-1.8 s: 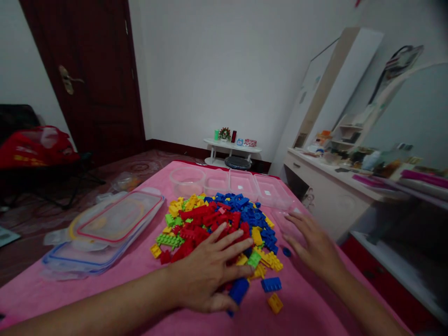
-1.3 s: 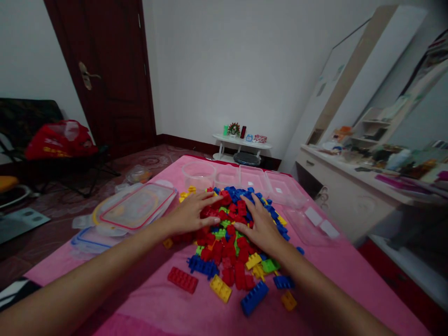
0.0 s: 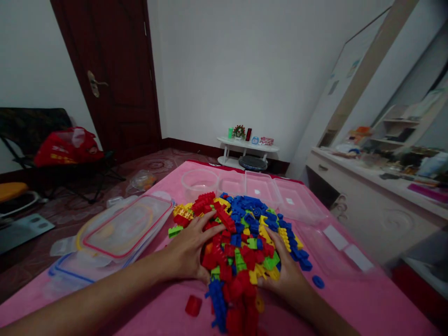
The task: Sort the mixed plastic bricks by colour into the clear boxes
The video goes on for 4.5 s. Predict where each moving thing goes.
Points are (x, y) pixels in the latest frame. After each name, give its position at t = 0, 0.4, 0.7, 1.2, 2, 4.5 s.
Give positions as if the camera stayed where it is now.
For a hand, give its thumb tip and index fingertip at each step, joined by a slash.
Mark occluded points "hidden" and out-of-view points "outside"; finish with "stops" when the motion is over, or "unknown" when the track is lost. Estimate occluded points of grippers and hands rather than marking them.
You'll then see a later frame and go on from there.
pile of mixed plastic bricks: (237, 245) (237, 238) (237, 244) (236, 246) (232, 243) (228, 257)
left hand: (211, 289)/(225, 228) (220, 260)/(233, 220) (213, 212)/(213, 200) (215, 222)/(206, 199) (227, 237)/(224, 199) (194, 195)/(196, 181)
right hand: (256, 278)/(265, 230) (260, 263)/(261, 215) (274, 223)/(273, 210) unknown

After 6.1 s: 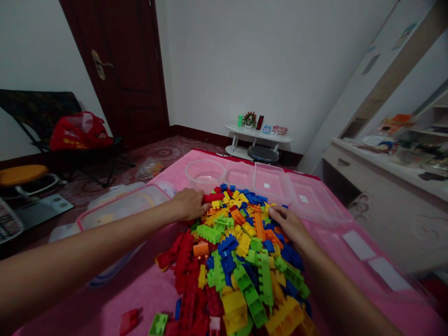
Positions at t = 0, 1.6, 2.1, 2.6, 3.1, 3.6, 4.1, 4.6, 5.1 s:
pile of mixed plastic bricks: (232, 257) (237, 258) (235, 247) (239, 248) (242, 234) (238, 245) (241, 256) (243, 260) (241, 243)
left hand: (210, 204)/(201, 199) outside/(211, 253) (219, 239)/(226, 204) outside (244, 265)/(255, 234) (244, 250)/(251, 226) (241, 248)/(246, 225) (225, 190)/(233, 186) (252, 218)/(253, 201)
right hand: (270, 207)/(266, 210) (278, 313)/(292, 258) (266, 231)/(270, 204) unknown

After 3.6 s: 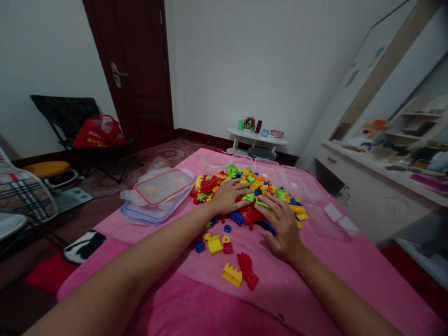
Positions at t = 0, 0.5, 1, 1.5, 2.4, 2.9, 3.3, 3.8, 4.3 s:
left hand: (250, 204)/(254, 192) (248, 202)/(251, 191) (237, 165)/(242, 164) (255, 188)/(254, 179) (251, 181)/(252, 174) (250, 186)/(250, 179) (213, 182)/(213, 175) (242, 166)/(241, 159) (247, 175)/(251, 170)
right hand: (257, 234)/(253, 209) (240, 256)/(229, 252) (221, 239)/(214, 231) (259, 185)/(260, 174) (257, 187)/(257, 178) (251, 190)/(249, 182) (240, 203)/(226, 194) (239, 200)/(237, 202) (267, 197)/(264, 196)

